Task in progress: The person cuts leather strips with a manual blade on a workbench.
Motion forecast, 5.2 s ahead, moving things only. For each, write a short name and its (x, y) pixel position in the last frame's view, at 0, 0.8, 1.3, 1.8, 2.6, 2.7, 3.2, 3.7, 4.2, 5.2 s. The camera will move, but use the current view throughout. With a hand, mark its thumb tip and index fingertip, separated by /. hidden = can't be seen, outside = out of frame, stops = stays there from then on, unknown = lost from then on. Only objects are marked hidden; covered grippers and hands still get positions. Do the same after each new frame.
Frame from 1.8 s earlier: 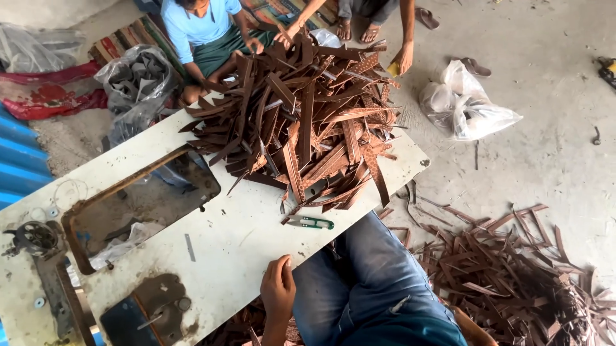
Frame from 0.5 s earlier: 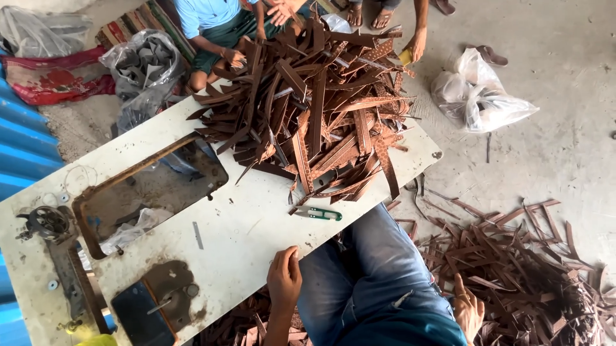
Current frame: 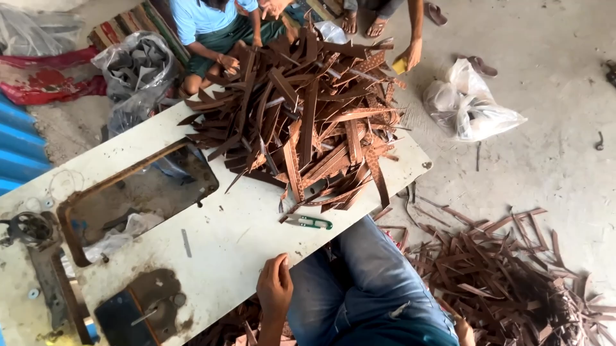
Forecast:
green thread snips: (310, 222) (310, 222) (346, 240) (381, 257) (332, 248) (322, 246) (299, 244) (306, 244) (301, 254) (293, 256)
brown V-shaped leather strap: (294, 169) (294, 169) (306, 191) (287, 309) (277, 245) (279, 244) (280, 246) (283, 238) (284, 247) (283, 251)
left hand: (285, 260)/(285, 256) (295, 252)/(293, 247) (318, 209)/(304, 202) (282, 310)/(282, 297) (302, 239)/(288, 240) (298, 239)/(291, 241) (294, 255)/(286, 255) (291, 241)/(286, 238) (290, 253)/(285, 252) (289, 255)/(285, 254)
right hand: (451, 323)/(445, 310) (388, 232)/(381, 221) (337, 241)/(327, 233) (384, 252)/(372, 253) (331, 245)/(325, 245) (323, 240)/(317, 237) (303, 247)/(298, 231) (306, 249)/(306, 232) (307, 253)/(303, 241) (304, 251)/(298, 244)

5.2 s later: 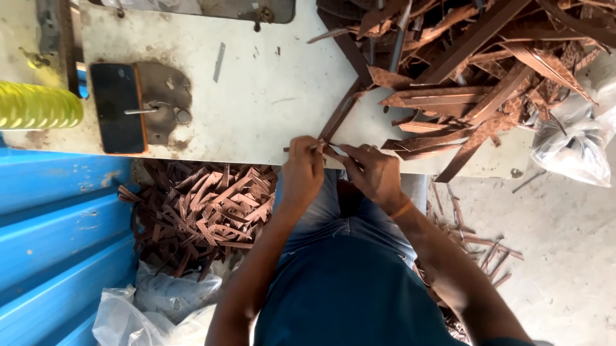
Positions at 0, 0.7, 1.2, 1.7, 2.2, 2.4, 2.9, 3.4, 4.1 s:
green thread snips: (346, 156) (339, 149) hidden hidden hidden (351, 168) (336, 152) stops
right hand: (342, 156)/(341, 145) (340, 152)/(338, 140) (355, 157)/(357, 131) (339, 169)/(349, 153) (347, 162)/(352, 142) (344, 172)/(352, 154) (338, 159)/(336, 148) (336, 158)/(339, 148) (332, 155)/(335, 145)

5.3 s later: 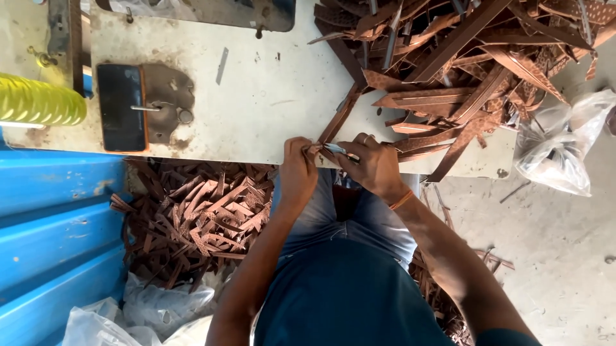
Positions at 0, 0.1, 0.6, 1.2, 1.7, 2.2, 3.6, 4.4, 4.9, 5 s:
green thread snips: (341, 151) (339, 149) (346, 150) (348, 159) (333, 153) (338, 161) (325, 156) (335, 162) (311, 206) (291, 213)
brown V-shaped leather strap: (322, 144) (322, 143) (321, 142) (323, 144) (322, 143) (324, 148) (312, 145) (323, 152) (295, 189) (244, 212)
left hand: (313, 146)/(310, 146) (315, 147)/(312, 147) (308, 145)/(312, 146) (305, 143)/(304, 140) (308, 141)/(308, 142) (307, 146)/(309, 144) (293, 145)/(298, 145) (285, 148)/(292, 148) (330, 180)/(343, 171) (335, 182)/(336, 172)
right hand: (339, 156)/(341, 146) (337, 155)/(339, 145) (340, 151)/(344, 140) (338, 163)/(348, 141) (330, 155)/(332, 147) (333, 164)/(342, 152) (321, 159)/(323, 148) (324, 170)/(334, 146) (301, 216)/(294, 194) (290, 221)/(274, 199)

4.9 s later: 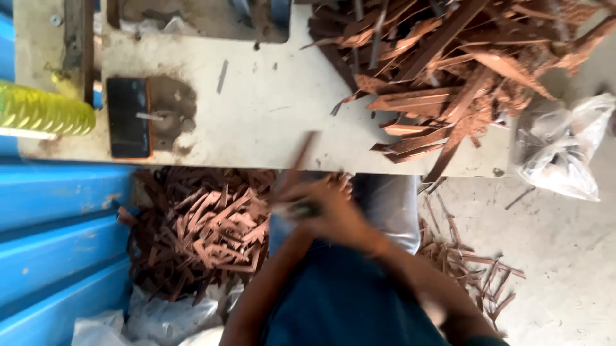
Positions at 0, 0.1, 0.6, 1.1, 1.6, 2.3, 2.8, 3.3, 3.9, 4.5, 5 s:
green thread snips: (300, 209) (281, 216) (411, 162) (477, 175) (424, 194) (324, 165) (323, 178) hidden hidden (341, 160) (339, 161)
brown V-shaped leather strap: (285, 192) (236, 215) hidden hidden hidden hidden hidden hidden hidden hidden hidden
brown V-shaped leather strap: (449, 151) (449, 151) (449, 151) (454, 157) (384, 187) (300, 150) (299, 165) (294, 168) (315, 143) (315, 144) (319, 147)
left hand: (325, 187)/(338, 178) (330, 190)/(332, 180) (351, 184)/(348, 181) (347, 196)/(351, 196) (373, 193)/(373, 184) (296, 164)/(295, 150) (307, 164)/(283, 158) (290, 182)/(291, 173) (312, 160)/(298, 138) (318, 152)/(316, 144) (316, 148)/(317, 149)
right hand: (291, 219)/(284, 197) (282, 223)/(264, 202) (402, 153)/(406, 140) (460, 160)/(466, 158) (401, 192)/(402, 178) (314, 167)/(322, 158) (311, 186)/(308, 181) (316, 189)/(314, 182) (319, 157)/(317, 152) (328, 158)/(331, 148) (329, 165)/(338, 149)

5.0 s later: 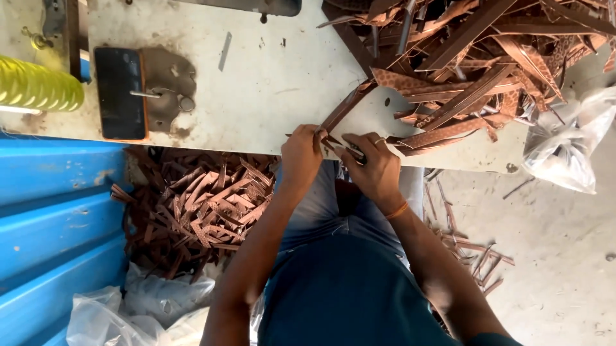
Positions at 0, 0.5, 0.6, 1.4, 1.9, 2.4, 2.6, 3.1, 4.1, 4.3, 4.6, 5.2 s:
green thread snips: (347, 149) (336, 145) (336, 145) (351, 128) (364, 145) (347, 147) (346, 147) (347, 147) (347, 146) (346, 144) (344, 139) (349, 147)
left hand: (321, 132)/(322, 133) (322, 133)/(319, 135) (322, 133)/(319, 136) (331, 138)/(323, 134) (326, 136)/(323, 137) (329, 136)/(329, 137) (330, 137)/(328, 139) (329, 137)/(328, 138) (328, 137)/(328, 139) (329, 138)/(327, 138) (334, 149)/(335, 137) (330, 138)/(329, 136)
right hand: (336, 152)/(347, 136) (338, 149)/(343, 143) (338, 150)/(343, 143) (336, 131)/(347, 122) (347, 143)/(360, 124) (353, 152)/(352, 142) (350, 150)/(349, 142) (350, 150)/(350, 143) (351, 149)/(350, 139) (349, 147)/(349, 140) (349, 143)/(351, 138) (350, 151)/(350, 139)

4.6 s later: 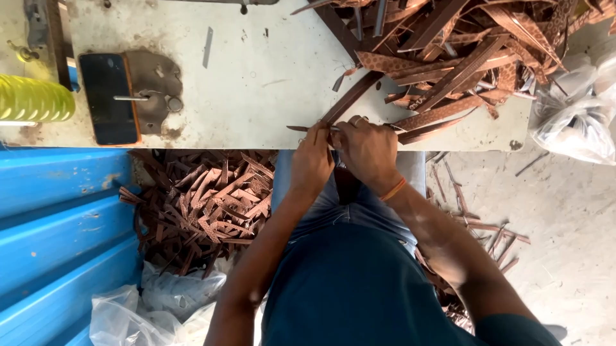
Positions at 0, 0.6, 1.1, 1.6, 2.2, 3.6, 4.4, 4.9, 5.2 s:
green thread snips: (335, 130) (341, 137) (340, 137) (341, 134) (340, 135) (337, 136) (330, 132) (339, 158) (334, 163)
brown V-shaped leather strap: (326, 123) (327, 125) (328, 126) (327, 125) (325, 125) (324, 130) (322, 126) (295, 135) (288, 146)
left hand: (326, 141)/(326, 129) (321, 129)/(321, 128) (322, 129)/(320, 129) (317, 127)/(318, 128) (313, 126)/(318, 126) (312, 134)/(312, 132) (302, 128)/(306, 127) (263, 138)/(269, 132) (255, 148)/(258, 142)
right hand: (340, 133)/(342, 129) (342, 142)/(341, 130) (340, 142)/(340, 132) (340, 137)/(341, 127) (342, 140)/(339, 128) (339, 141)/(336, 129) (329, 138)/(331, 128) (340, 158)/(336, 144) (331, 170)/(328, 161)

